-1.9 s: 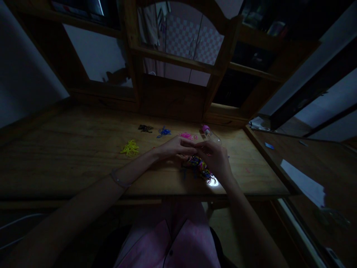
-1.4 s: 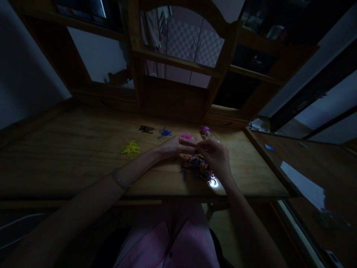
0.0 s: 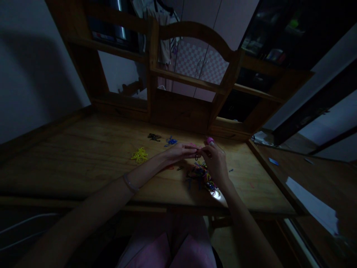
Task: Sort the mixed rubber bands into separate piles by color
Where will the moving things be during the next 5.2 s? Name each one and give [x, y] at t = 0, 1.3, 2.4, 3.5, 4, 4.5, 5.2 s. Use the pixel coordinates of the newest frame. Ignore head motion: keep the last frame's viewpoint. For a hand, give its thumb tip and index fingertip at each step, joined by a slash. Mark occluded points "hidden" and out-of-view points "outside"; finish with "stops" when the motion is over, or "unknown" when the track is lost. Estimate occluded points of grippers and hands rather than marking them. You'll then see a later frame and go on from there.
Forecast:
red rubber band: [198, 152] [186, 160] [171, 163] [168, 160] hidden hidden hidden
black rubber band: [197, 156] [185, 136] [179, 134] [176, 133] [156, 131] hidden hidden
left hand: [198, 152]/[201, 149] [185, 135]/[186, 131] [180, 131]/[179, 128] [176, 131]/[175, 128] [156, 130]/[156, 128] [155, 129]/[156, 129] [175, 134]/[180, 133]
right hand: [202, 151]/[200, 153] [192, 158]/[191, 159] [177, 162]/[177, 163] [170, 159]/[171, 157] [166, 138]/[165, 139] [162, 131]/[162, 134] [198, 135]/[195, 140]

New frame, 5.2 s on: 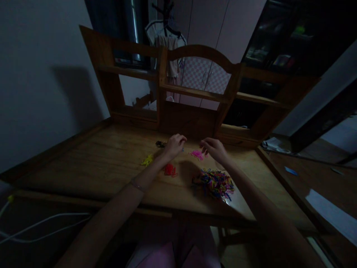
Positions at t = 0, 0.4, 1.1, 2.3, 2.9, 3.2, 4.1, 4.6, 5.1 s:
small bunch of blue rubber bands: hidden hidden hidden [195, 187] [193, 184] [191, 178] [210, 178] [177, 144] [182, 146]
left hand: [182, 141]/[186, 140] [169, 143]/[172, 141] [191, 147]/[192, 148] [194, 187]/[193, 186] [192, 183]/[196, 185] [191, 175]/[192, 178] [214, 184]/[222, 181] [175, 139]/[180, 140] [179, 142]/[180, 141]
right hand: [203, 143]/[200, 147] [234, 143]/[232, 147] [236, 145]/[235, 150] [222, 196]/[222, 194] [226, 188]/[225, 190] [228, 186]/[226, 188] [228, 184]/[222, 176] [243, 182]/[241, 182] [248, 191]/[246, 190]

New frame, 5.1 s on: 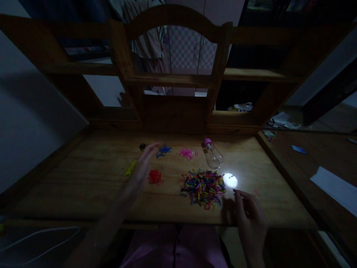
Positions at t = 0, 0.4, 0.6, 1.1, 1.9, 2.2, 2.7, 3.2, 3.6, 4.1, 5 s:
small bunch of yellow rubber bands: hidden hidden hidden hidden hidden hidden [209, 201] [189, 201] [174, 198] [178, 199] [176, 194]
left hand: [156, 150]/[160, 146] [185, 191]/[188, 187] [189, 195]/[194, 194] [188, 196]/[192, 196] [188, 194]/[193, 194] [188, 194]/[193, 194] [191, 194]/[201, 214] [188, 189]/[201, 188] [176, 190]/[181, 186] [180, 194]/[187, 181] [175, 203]/[187, 190]
right hand: [237, 198]/[236, 195] [224, 198]/[224, 193] [214, 197]/[211, 191] [211, 196]/[214, 191] [215, 191]/[217, 193] [216, 192]/[223, 195] [208, 201]/[212, 203] [216, 201]/[213, 192] [210, 196]/[206, 193] [212, 196]/[210, 195] [207, 194]/[205, 193]

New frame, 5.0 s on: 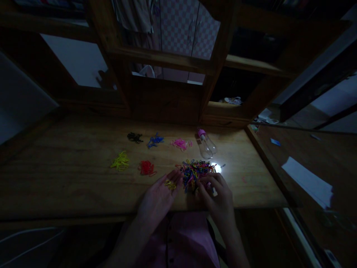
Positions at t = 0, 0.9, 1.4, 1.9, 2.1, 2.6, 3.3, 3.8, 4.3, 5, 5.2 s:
small bunch of yellow rubber bands: [170, 185] [182, 187] [182, 191] [174, 194] [170, 195] [158, 189] [109, 162] hidden hidden hidden hidden
left hand: [169, 193]/[182, 180] [181, 188]/[188, 178] [166, 188]/[183, 182] [168, 185]/[179, 168] [167, 188]/[175, 169] [155, 182]/[165, 169] [100, 150]/[108, 145] [136, 168]/[144, 164] [185, 186]/[191, 184] [180, 183]/[184, 181] [180, 183]/[184, 181]
right hand: [202, 184]/[199, 182] [193, 188]/[189, 185] [192, 189]/[189, 182] [185, 187]/[181, 185] [183, 186]/[178, 185] [171, 181]/[166, 182] [158, 176]/[159, 170] [236, 178]/[236, 177] [215, 178]/[213, 172] [203, 166]/[201, 167] [206, 165]/[204, 167]

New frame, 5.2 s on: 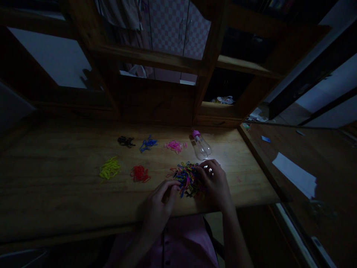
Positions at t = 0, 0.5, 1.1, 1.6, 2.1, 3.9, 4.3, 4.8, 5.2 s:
small bunch of red rubber bands: hidden hidden hidden [171, 175] [174, 172] [186, 160] [191, 176] [180, 182] [137, 174]
left hand: [176, 187]/[180, 185] [174, 187]/[178, 185] [169, 179]/[173, 170] [168, 174]/[171, 174] [174, 171]/[175, 168] [188, 158]/[188, 159] [192, 173]/[197, 168] [179, 173]/[186, 171] [130, 165]/[142, 160]
right hand: [201, 167]/[200, 169] [193, 167]/[189, 167] [196, 162]/[195, 163] [204, 171]/[203, 170] [205, 173]/[205, 172] [214, 175]/[214, 174] [206, 175]/[205, 172] [207, 178]/[202, 172] [218, 176]/[215, 174]

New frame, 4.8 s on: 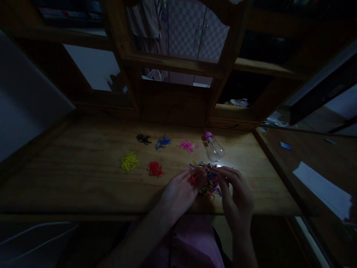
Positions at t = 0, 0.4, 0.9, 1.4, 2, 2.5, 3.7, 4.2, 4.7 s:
small bunch of red rubber bands: [192, 179] [154, 168] hidden hidden hidden hidden hidden hidden hidden
few yellow rubber bands: hidden hidden hidden hidden hidden hidden [194, 182] [181, 185] [181, 189]
left hand: [192, 172]/[200, 170] [149, 160]/[158, 156] [148, 163]/[154, 158] [153, 176]/[150, 171] [195, 162]/[199, 162] [192, 162]/[196, 163] [191, 175]/[197, 167] [184, 175]/[188, 169] [185, 176]/[187, 168]
right hand: [221, 178]/[215, 171] [232, 178]/[228, 176] [239, 183]/[235, 179] [243, 190]/[239, 186] [237, 183]/[232, 180] [205, 170]/[202, 171] [206, 181]/[205, 175] [224, 188]/[219, 183] [216, 188]/[210, 187]

